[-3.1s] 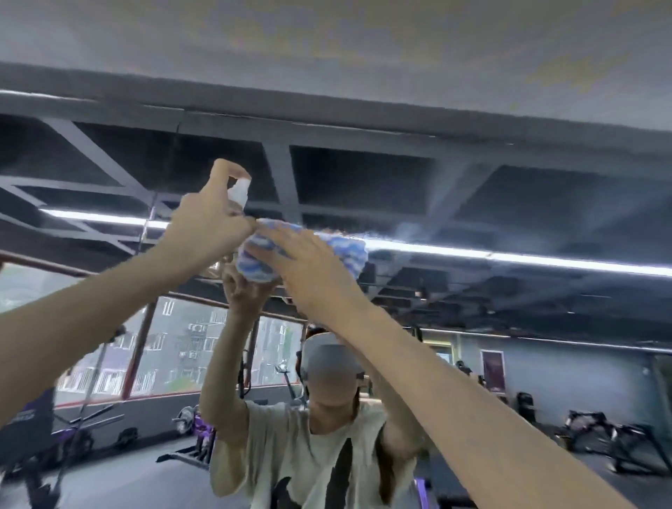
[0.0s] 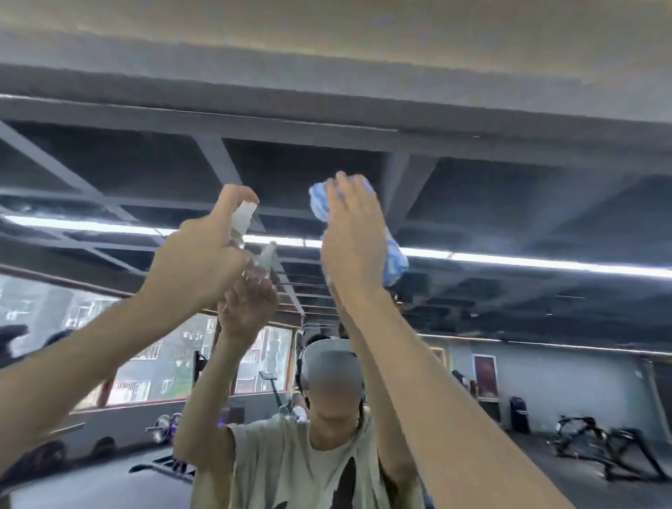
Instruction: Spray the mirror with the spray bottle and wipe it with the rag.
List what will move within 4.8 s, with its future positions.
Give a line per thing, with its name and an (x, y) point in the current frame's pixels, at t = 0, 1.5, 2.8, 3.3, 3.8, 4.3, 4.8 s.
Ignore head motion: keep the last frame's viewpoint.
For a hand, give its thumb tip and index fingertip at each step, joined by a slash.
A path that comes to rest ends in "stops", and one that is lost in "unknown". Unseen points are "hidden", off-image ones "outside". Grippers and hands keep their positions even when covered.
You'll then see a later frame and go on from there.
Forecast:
small clear spray bottle with white nozzle: (236, 239) outside outside outside outside outside outside
blue and white striped rag: (357, 231) outside outside (102, 191) (206, 223) outside outside
left hand: (248, 248)/(253, 196) outside outside outside outside outside outside
right hand: (338, 224)/(336, 178) outside outside (83, 190)/(90, 140) (189, 216)/(208, 177) outside outside

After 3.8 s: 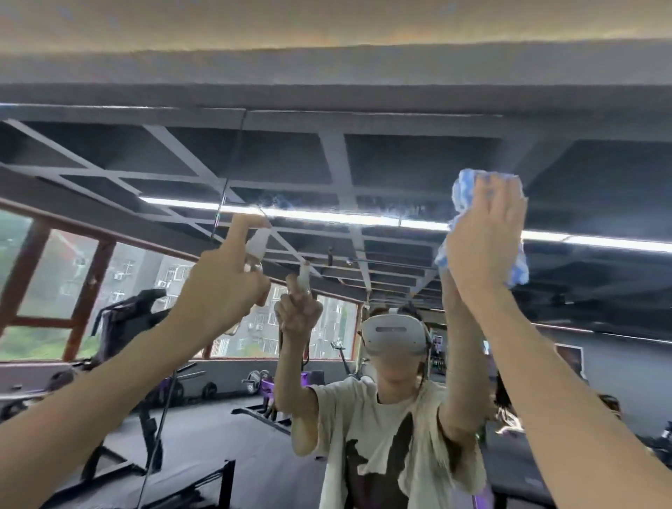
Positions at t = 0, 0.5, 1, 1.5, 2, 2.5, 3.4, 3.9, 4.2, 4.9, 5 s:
small clear spray bottle with white nozzle: (251, 264) (211, 260) (176, 304) (224, 299) (312, 346) (352, 409) (267, 332) (263, 340) (304, 366) outside outside
blue and white striped rag: (485, 227) (263, 196) (277, 312) (348, 272) (400, 342) (415, 392) (341, 217) (308, 279) (444, 287) (458, 493) (466, 474)
left hand: (257, 285)/(269, 225) (213, 277)/(232, 222) (193, 328)/(202, 270) (235, 322)/(248, 261) (341, 358)/(330, 289) (382, 421)/(366, 339) (281, 340)/(295, 281) (281, 351)/(286, 285) (316, 375)/(326, 308) outside/(398, 437) outside/(401, 459)
right hand: (467, 220)/(489, 181) (243, 201)/(229, 159) (263, 323)/(237, 307) (334, 280)/(308, 260) (402, 358)/(357, 330) (409, 411)/(368, 384) (325, 228)/(313, 203) (285, 302)/(260, 282) (435, 291)/(416, 251) outside/(404, 492) (468, 492)/(415, 454)

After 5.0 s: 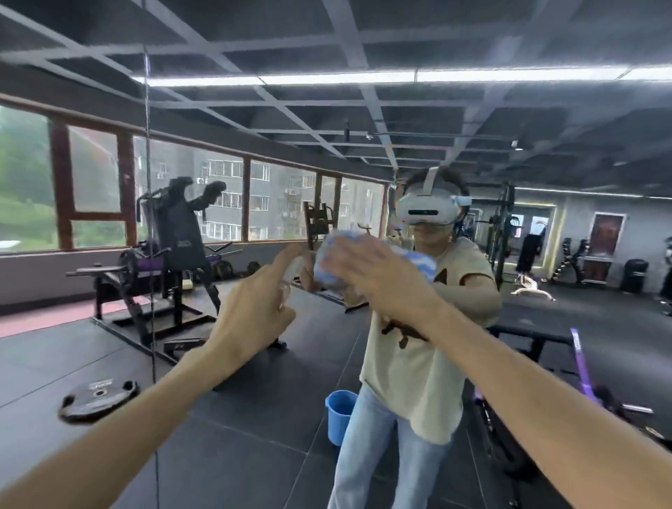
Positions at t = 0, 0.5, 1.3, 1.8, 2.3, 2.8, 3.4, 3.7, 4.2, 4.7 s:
small clear spray bottle with white nozzle: (286, 292) (270, 348) (226, 380) (206, 389) (213, 441) (228, 480) (203, 316) (185, 228) (154, 210) (106, 210)
blue and white striped rag: (371, 260) (372, 267) (298, 364) (280, 383) (268, 429) (288, 452) (304, 223) (283, 165) (243, 225) (192, 126)
left hand: (283, 304)/(302, 241) (266, 355)/(285, 309) (235, 386)/(243, 337) (213, 399)/(214, 349) (223, 443)/(224, 408) (235, 486)/(236, 453) (214, 320)/(209, 279) (198, 234)/(192, 185) (173, 207)/(164, 162) (128, 210)/(118, 168)
right hand: (368, 270)/(334, 250) (368, 276)/(336, 242) (288, 389)/(265, 377) (273, 401)/(246, 391) (255, 451)/(240, 429) (279, 466)/(255, 448) (285, 221)/(267, 194) (275, 180)/(243, 149) (236, 236)/(206, 217) (185, 134)/(149, 108)

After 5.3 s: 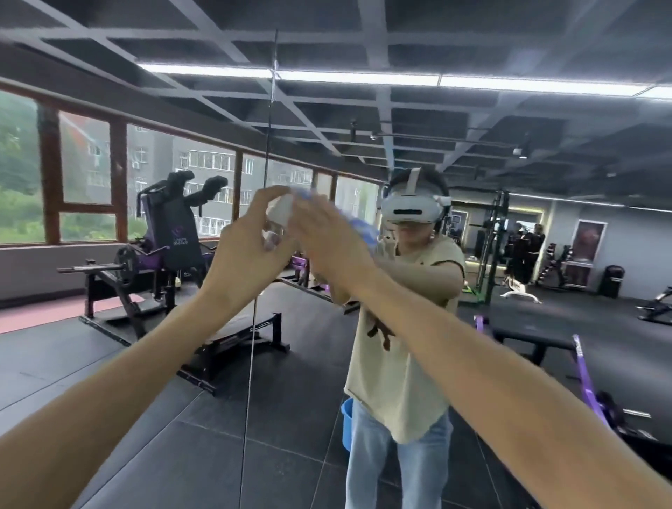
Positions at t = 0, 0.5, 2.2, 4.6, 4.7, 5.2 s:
small clear spray bottle with white nozzle: (272, 235) (346, 199) (516, 199) outside outside outside
blue and white striped rag: (332, 222) (414, 171) (531, 213) outside (445, 479) (442, 405)
left hand: (291, 237)/(291, 184) (367, 199)/(373, 150) (537, 198)/(548, 138) outside outside outside/(365, 503)
right hand: (304, 234)/(289, 218) (402, 181)/(365, 157) (519, 231)/(479, 219) outside (431, 485)/(403, 470) (431, 406)/(413, 385)

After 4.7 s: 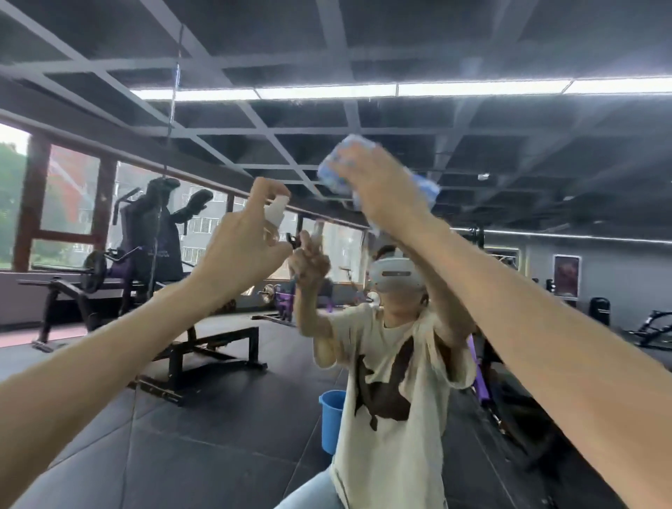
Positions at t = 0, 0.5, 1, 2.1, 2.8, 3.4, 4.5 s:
small clear spray bottle with white nozzle: (269, 231) (264, 181) (236, 170) (201, 159) (142, 204) (206, 259) (228, 303)
blue and white striped rag: (376, 176) (365, 94) (321, 79) (358, 62) (227, 259) (356, 168) (285, 354)
left hand: (279, 242)/(286, 191) (277, 189)/(276, 145) (250, 180)/(247, 139) (217, 167)/(213, 123) (155, 214)/(154, 167) (218, 265)/(229, 220) (253, 303)/(252, 259)
right hand: (363, 190)/(331, 175) (352, 87)/(333, 73) (303, 82)/(290, 56) (336, 47)/(335, 14) (225, 270)/(189, 271) (342, 171)/(320, 141) (272, 329)/(251, 333)

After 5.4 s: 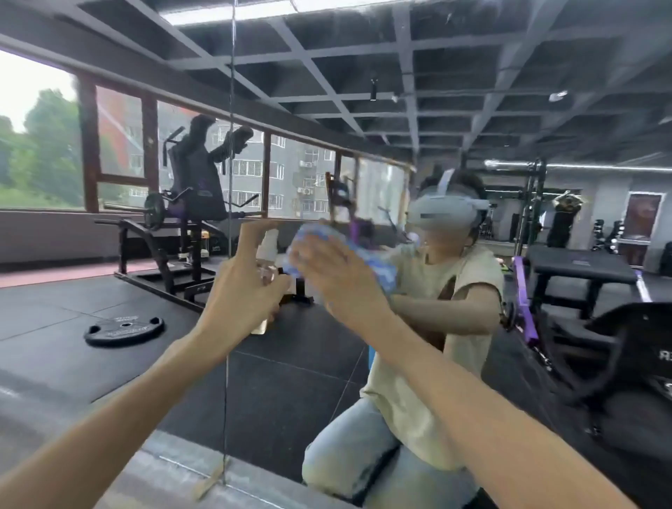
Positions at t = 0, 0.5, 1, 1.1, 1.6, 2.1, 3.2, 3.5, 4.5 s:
small clear spray bottle with white nozzle: (265, 275) (215, 326) (206, 369) (204, 382) (291, 377) (405, 430) (328, 480) (305, 475) (250, 450)
blue and white striped rag: (342, 259) (280, 294) (281, 316) (282, 410) (448, 187) (514, 276) (400, 399) (376, 485) (315, 349)
left hand: (279, 277)/(281, 227) (228, 322)/(228, 280) (216, 369)/(214, 323) (214, 385)/(214, 339) (291, 382)/(309, 332) (402, 425)/(422, 390) (329, 485)/(332, 430) (309, 480)/(305, 429) (265, 449)/(254, 420)
right hand: (337, 266)/(311, 247) (263, 312)/(243, 295) (262, 328)/(239, 311) (265, 445)/(248, 428) (425, 191)/(390, 167) (498, 279)/(470, 249) (386, 424)/(362, 410) outside (310, 360)/(282, 333)

